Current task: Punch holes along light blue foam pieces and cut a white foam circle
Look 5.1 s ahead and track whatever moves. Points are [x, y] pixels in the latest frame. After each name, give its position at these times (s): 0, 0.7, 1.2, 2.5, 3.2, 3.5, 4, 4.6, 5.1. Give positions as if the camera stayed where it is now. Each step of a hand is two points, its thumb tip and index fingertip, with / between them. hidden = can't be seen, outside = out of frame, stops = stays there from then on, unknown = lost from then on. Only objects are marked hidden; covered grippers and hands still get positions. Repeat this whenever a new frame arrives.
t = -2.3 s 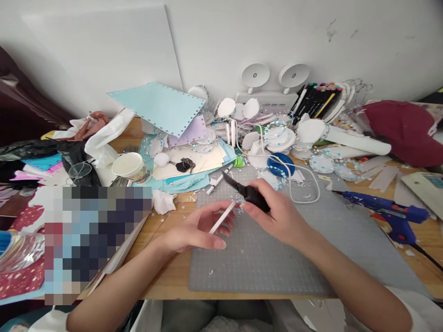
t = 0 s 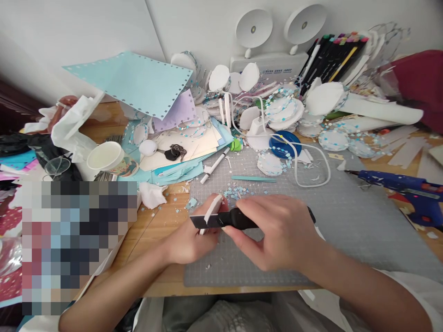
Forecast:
white foam circle: [210, 214] [191, 211] [219, 232] [213, 210] [206, 220] [215, 231] [222, 251] [220, 207] [219, 208]
black utility knife: [244, 219] [272, 176] [258, 195] [251, 215] [266, 185] [254, 201] [265, 194] [250, 218] [250, 217]
left hand: [218, 237]/[227, 219] [199, 244]/[217, 206] [218, 224]/[249, 239] [219, 242]/[220, 208] [207, 260]/[232, 202] [203, 254]/[248, 255] [219, 223]/[259, 261] [224, 244]/[228, 187] [223, 237]/[221, 186]
right hand: [229, 227]/[245, 221] [252, 176]/[271, 192] [231, 215]/[237, 211] [236, 226]/[256, 219] [252, 183]/[273, 195] [233, 209]/[240, 201] [241, 197]/[246, 208] [232, 229]/[253, 222] [232, 229]/[257, 223]

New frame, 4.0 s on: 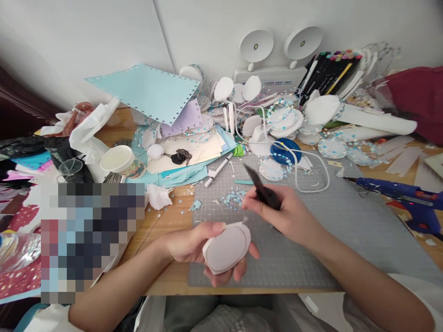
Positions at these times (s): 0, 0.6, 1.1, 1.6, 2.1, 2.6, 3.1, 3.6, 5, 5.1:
white foam circle: [227, 248] [225, 208] [224, 209] [220, 213] [222, 216] [225, 207] [224, 205] [216, 206] [223, 201] [223, 201]
black utility knife: [267, 196] [253, 218] [253, 218] [258, 212] [268, 189] [250, 218] [256, 211] [268, 187] [259, 208] [256, 208]
left hand: [225, 222]/[261, 259] [229, 243]/[233, 190] [227, 237]/[225, 189] [219, 239]/[227, 190] [215, 247]/[237, 189] [230, 240]/[233, 189] [229, 235]/[232, 188] [213, 231]/[229, 182] [226, 228]/[229, 188] [227, 226]/[229, 188]
right hand: [245, 199]/[249, 209] [236, 228]/[256, 223] [236, 228]/[259, 224] [241, 219]/[265, 218] [251, 188]/[271, 198] [234, 228]/[253, 221] [236, 218]/[260, 216] [251, 186]/[274, 196] [240, 214]/[264, 214] [238, 214]/[261, 213]

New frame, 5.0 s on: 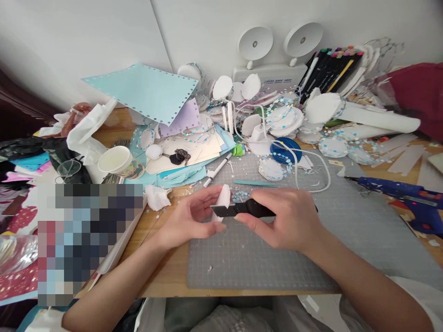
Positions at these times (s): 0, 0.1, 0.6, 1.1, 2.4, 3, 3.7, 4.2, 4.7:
white foam circle: [221, 202] [221, 202] [221, 206] [213, 220] [220, 210] [216, 230] [218, 219] [214, 219] [211, 222]
black utility knife: [258, 209] [255, 210] [256, 209] [280, 177] [250, 219] [276, 183] [247, 223] [247, 224] [251, 215]
left hand: [225, 230]/[228, 189] [226, 228]/[227, 188] [226, 232]/[228, 189] [201, 231]/[238, 207] [232, 238]/[228, 203] [220, 261]/[226, 214] [230, 245]/[225, 212] [228, 242]/[220, 212] [217, 248]/[222, 207]
right hand: [238, 216]/[263, 215] [236, 216]/[260, 215] [237, 217]/[262, 214] [261, 172]/[285, 190] [235, 229]/[250, 221] [253, 184]/[273, 191] [231, 232]/[250, 227] [232, 235]/[251, 229] [237, 218]/[256, 216]

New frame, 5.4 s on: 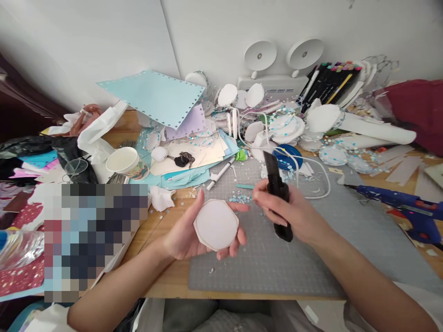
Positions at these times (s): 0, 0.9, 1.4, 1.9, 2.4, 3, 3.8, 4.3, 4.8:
white foam circle: [216, 225] [232, 214] [228, 216] [227, 217] [227, 214] [229, 218] [229, 217] [229, 215] [228, 211]
black utility knife: [278, 195] [257, 225] [258, 229] [258, 229] [262, 217] [274, 196] [257, 230] [259, 222] [264, 214]
left hand: [208, 189]/[250, 211] [232, 259]/[237, 198] [236, 250]/[232, 194] [235, 252]/[233, 197] [235, 248]/[232, 198] [219, 226]/[235, 192] [230, 246]/[233, 201] [231, 245]/[234, 202] [231, 240]/[234, 189]
right hand: [254, 192]/[258, 199] [243, 233]/[257, 225] [242, 238]/[262, 231] [242, 237]/[262, 232] [247, 221]/[266, 216] [256, 197]/[272, 204] [242, 238]/[260, 231] [243, 233]/[263, 225] [247, 219]/[261, 217]

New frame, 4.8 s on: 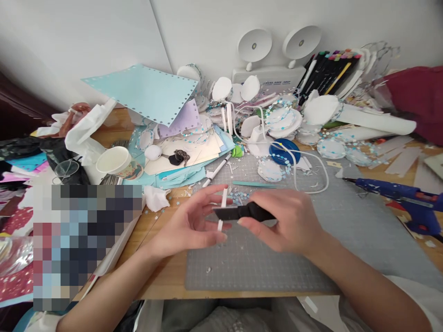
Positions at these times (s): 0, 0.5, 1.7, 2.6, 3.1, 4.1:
black utility knife: [259, 212] [253, 219] [259, 213] [260, 211] [256, 214] [245, 224]
left hand: [225, 241]/[228, 188] [230, 240]/[230, 197] [224, 243]/[230, 195] [223, 240]/[224, 193] [226, 245]/[228, 199] [132, 222]/[114, 193]
right hand: [241, 219]/[257, 215] [235, 227]/[256, 220] [242, 220]/[255, 215] [240, 220]/[258, 214] [237, 226]/[259, 222] [239, 221]/[248, 225]

